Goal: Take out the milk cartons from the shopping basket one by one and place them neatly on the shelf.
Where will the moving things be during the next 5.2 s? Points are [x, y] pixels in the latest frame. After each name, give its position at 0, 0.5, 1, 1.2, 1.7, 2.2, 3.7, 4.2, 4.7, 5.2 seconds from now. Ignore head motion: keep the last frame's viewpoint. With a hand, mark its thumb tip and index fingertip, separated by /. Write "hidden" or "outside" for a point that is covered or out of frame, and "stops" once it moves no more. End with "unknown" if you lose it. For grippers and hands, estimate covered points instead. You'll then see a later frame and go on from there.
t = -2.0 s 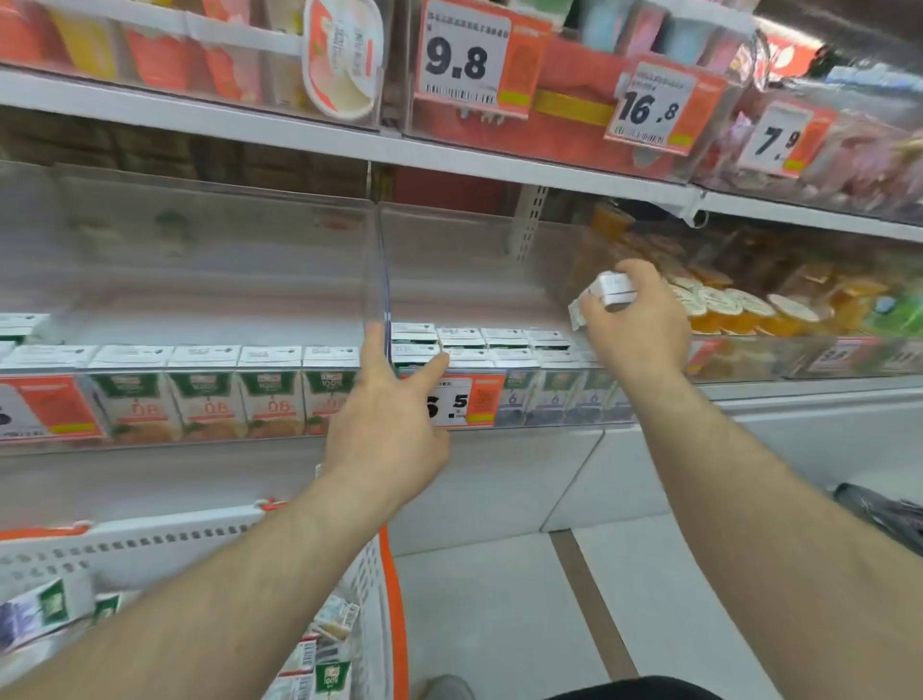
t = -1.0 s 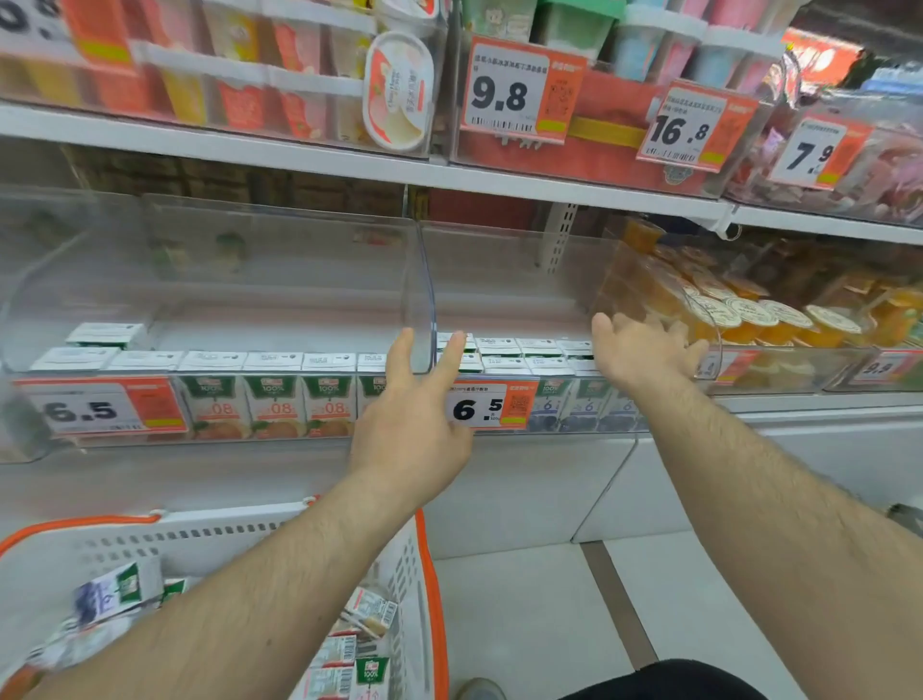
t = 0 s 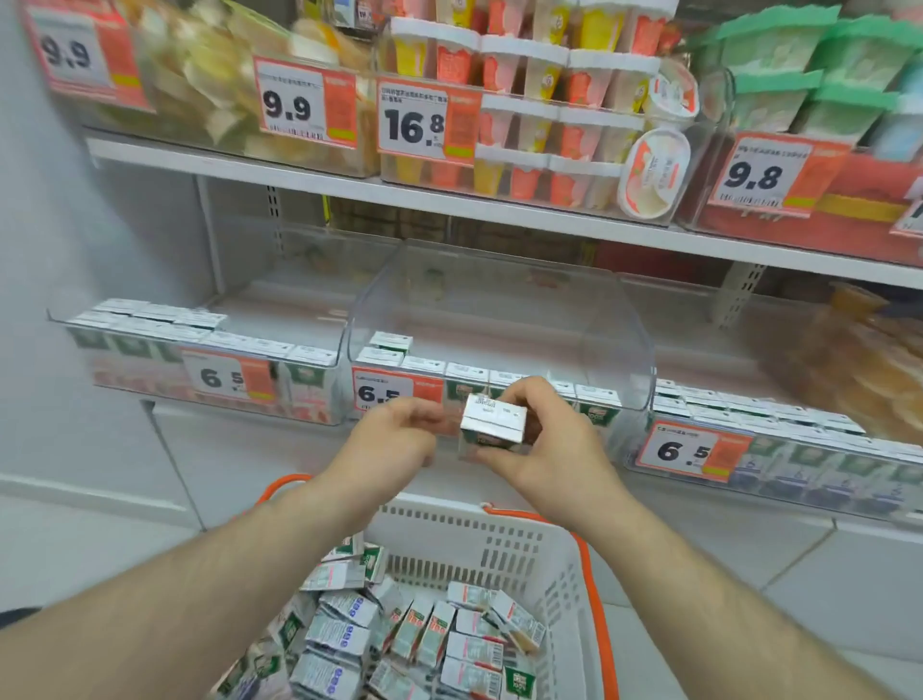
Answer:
white and pink peach drink carton: [492, 427] [328, 364] [240, 279] [255, 326] [241, 327] stops
white and orange drink carton: hidden [271, 606] [271, 606] [271, 606] [271, 606] [271, 606] [271, 606] [271, 606] [281, 586] [293, 563]
left hand: [427, 449]/[455, 415] [339, 409]/[348, 343] [189, 331]/[123, 318] [191, 341]/[142, 352] [190, 336]/[146, 342] [194, 335]/[150, 339] [277, 392]/[265, 378] [286, 543]/[306, 520] [276, 615]/[303, 583] [280, 626]/[310, 567]
right hand: [465, 452]/[497, 418] [315, 325]/[356, 317] [236, 258]/[250, 261] [241, 320]/[258, 325] [200, 322]/[228, 336] [234, 295]/[240, 319] [270, 337]/[276, 359] [353, 529]/[351, 552] [358, 636]/[361, 627] [334, 573]/[339, 580]

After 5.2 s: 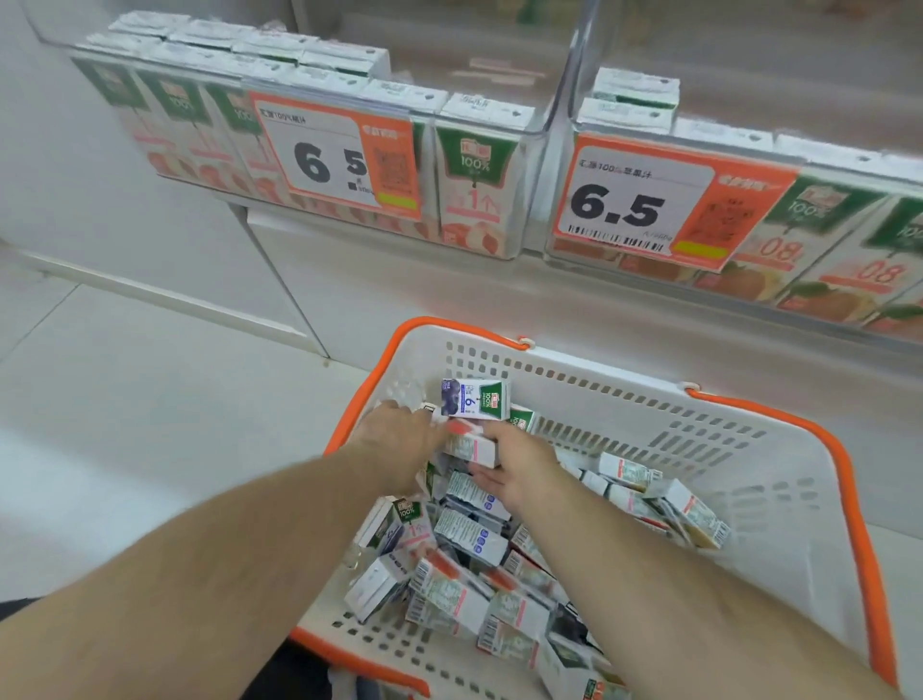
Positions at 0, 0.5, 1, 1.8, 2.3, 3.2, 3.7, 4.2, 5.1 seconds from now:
white and pink peach drink carton: [470, 446] [593, 422] [747, 324] [686, 313] [624, 156] [433, 78] [409, 74] stops
white and orange drink carton: [435, 446] [466, 424] [530, 323] [507, 253] [491, 201] [313, 131] [314, 131] [279, 91] [766, 250]
left hand: [420, 481]/[446, 423] [481, 412]/[480, 338] [586, 235]/[583, 234] [680, 392]/[718, 334] [576, 242]/[640, 111] [389, 115]/[336, 84] [389, 102]/[331, 73] outside [688, 326]/[678, 217]
right hand: [475, 434]/[479, 440] [618, 451]/[602, 396] [841, 324]/[687, 282] [668, 362]/[719, 165] [512, 238]/outside [393, 50]/[427, 69] outside/[416, 56] outside [682, 326]/[908, 35]

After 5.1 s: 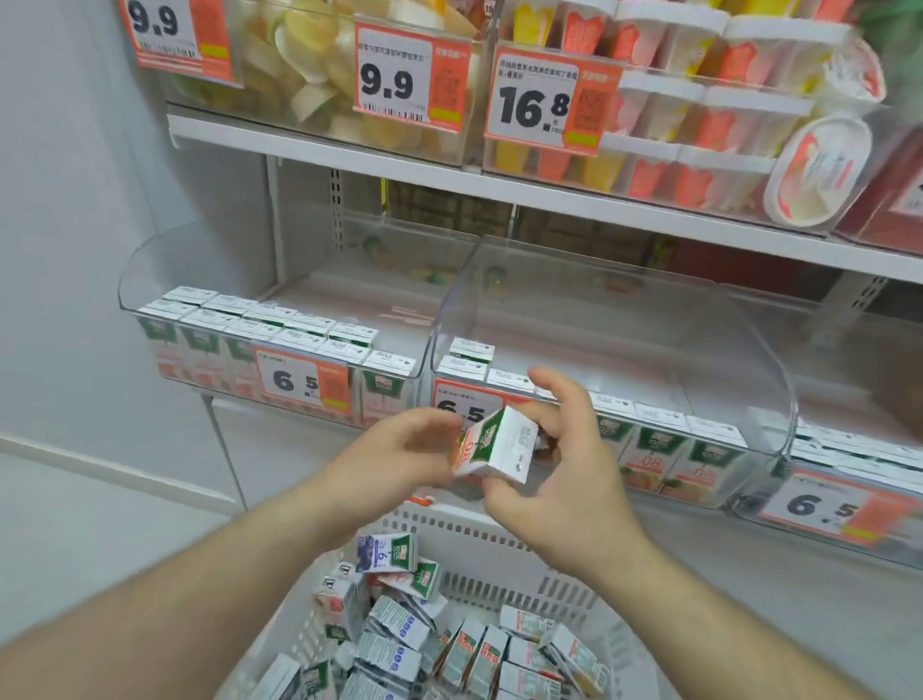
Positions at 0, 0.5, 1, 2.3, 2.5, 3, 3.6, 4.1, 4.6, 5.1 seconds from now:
white and orange drink carton: [495, 445] [480, 415] [546, 337] [514, 367] stops
white and purple grape drink carton: hidden hidden hidden hidden hidden [390, 659] [390, 659] [409, 617] [431, 567] [436, 497]
white and orange drink carton: [575, 657] [575, 657] [575, 657] [575, 657] [575, 657] [575, 657] [575, 657] [551, 652] [546, 613] [545, 528]
left hand: [474, 479]/[479, 423] [491, 449]/[476, 400] [502, 420]/[451, 325] [484, 391]/[424, 306] [480, 401]/[435, 310] [493, 471]/[496, 433] [425, 611]/[418, 593] [430, 670]/[396, 612] [436, 519]/[444, 554] [468, 432]/[449, 468]
right hand: [470, 479]/[511, 379] [497, 454]/[524, 373] [537, 334]/[549, 320] [489, 305]/[487, 378] [489, 305]/[502, 372] [515, 425]/[527, 446] [557, 596]/[553, 605] [566, 666]/[562, 640] [552, 612]/[551, 599] [575, 528]/[541, 496]

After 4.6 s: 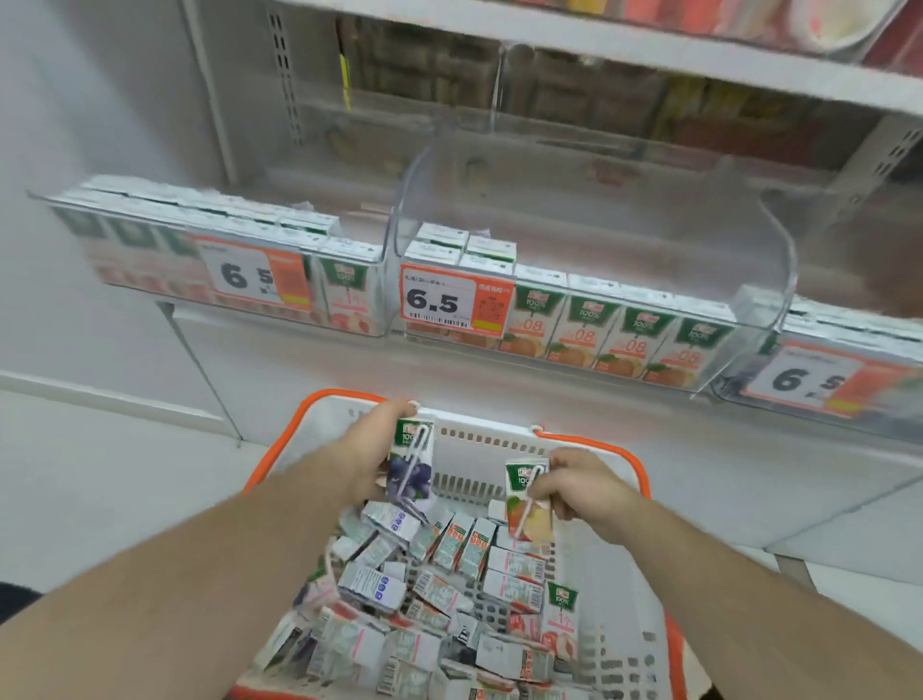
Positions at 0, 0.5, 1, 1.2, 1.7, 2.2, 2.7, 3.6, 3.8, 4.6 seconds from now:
white and purple grape drink carton: [411, 462] [399, 378] [403, 429] [435, 408] hidden hidden hidden [511, 358] [584, 390] [820, 340]
white and orange drink carton: [528, 499] [519, 407] [505, 350] [492, 315] [510, 272] [569, 245] [525, 258] [540, 262] stops
left hand: [416, 419]/[425, 451] [437, 317]/[417, 354] [499, 412]/[504, 358] [499, 373]/[494, 310] [504, 305]/[488, 244] [471, 316]/[476, 242] [473, 316]/[475, 238] [482, 289]/[494, 305] [562, 297]/[589, 319] [770, 401]/[800, 328]
right hand: [533, 499]/[533, 488] [551, 409]/[516, 381] [549, 366]/[499, 328] [511, 329]/[484, 285] [517, 236]/[512, 254] [564, 237]/[564, 220] [544, 256]/[537, 265] [533, 352]/[483, 421] [551, 400]/[516, 409] [797, 359]/[815, 319]

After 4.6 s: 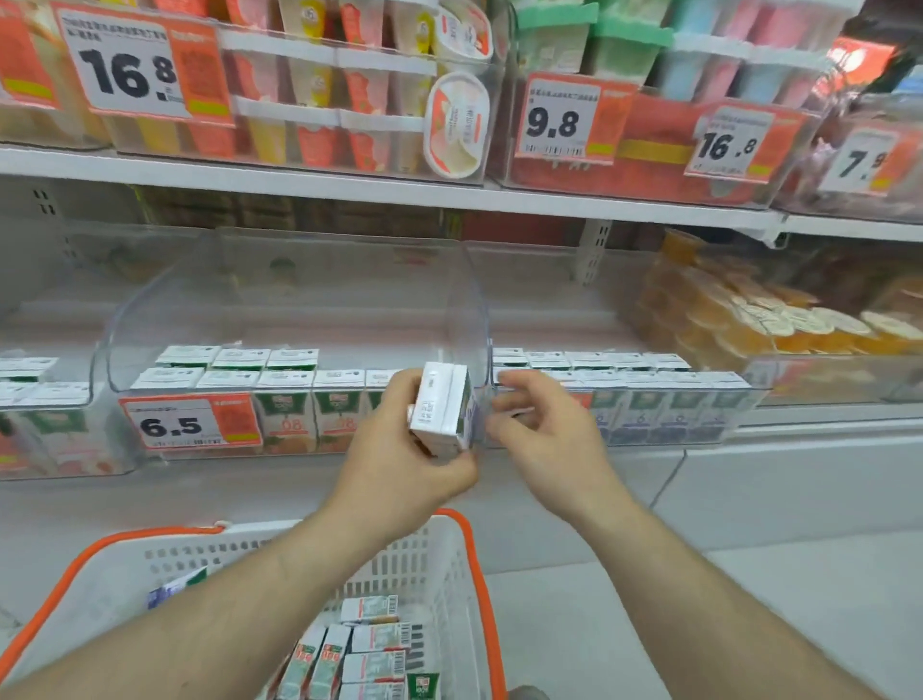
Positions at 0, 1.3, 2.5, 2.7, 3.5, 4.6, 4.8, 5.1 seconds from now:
white and purple grape drink carton: [440, 408] [695, 350] [698, 367] [698, 367] hidden hidden hidden hidden
white and pink peach drink carton: [423, 687] [423, 687] [423, 687] [423, 687] outside [360, 562] [334, 510] [281, 464]
white and orange drink carton: hidden hidden hidden hidden hidden [297, 611] [239, 589] [210, 536]
left hand: [469, 453]/[460, 391] [576, 408]/[590, 356] [518, 455]/[521, 386] [420, 511]/[428, 441] outside [312, 601]/[311, 583] [268, 539]/[247, 549] [225, 473]/[216, 492]
right hand: [481, 413]/[486, 377] [688, 344]/[693, 334] [532, 401]/[544, 382] [433, 488]/[436, 456] outside/[414, 672] [343, 628]/[354, 528] [313, 585]/[322, 448] [264, 545]/[256, 397]

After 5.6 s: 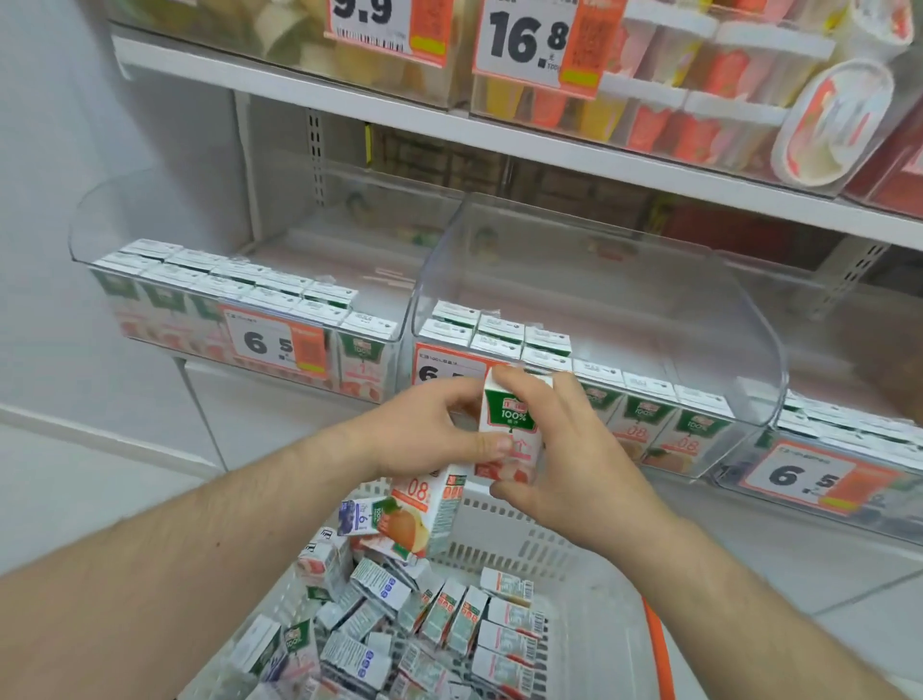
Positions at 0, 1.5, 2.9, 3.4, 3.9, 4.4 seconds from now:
white and pink peach drink carton: [509, 426] [353, 238] [377, 306] stops
white and orange drink carton: [420, 509] [291, 451] [326, 416] [427, 445] [540, 379] [644, 284]
left hand: [522, 445]/[522, 414] [337, 363]/[344, 305] [330, 306]/[320, 260] [424, 313]/[437, 323] [529, 433]/[526, 369] [538, 381]/[539, 295]
right hand: [491, 480]/[490, 365] [346, 199]/[376, 195] [286, 189]/[347, 240] [406, 437]/[423, 406] [539, 414]/[552, 360] [641, 279]/[646, 273]

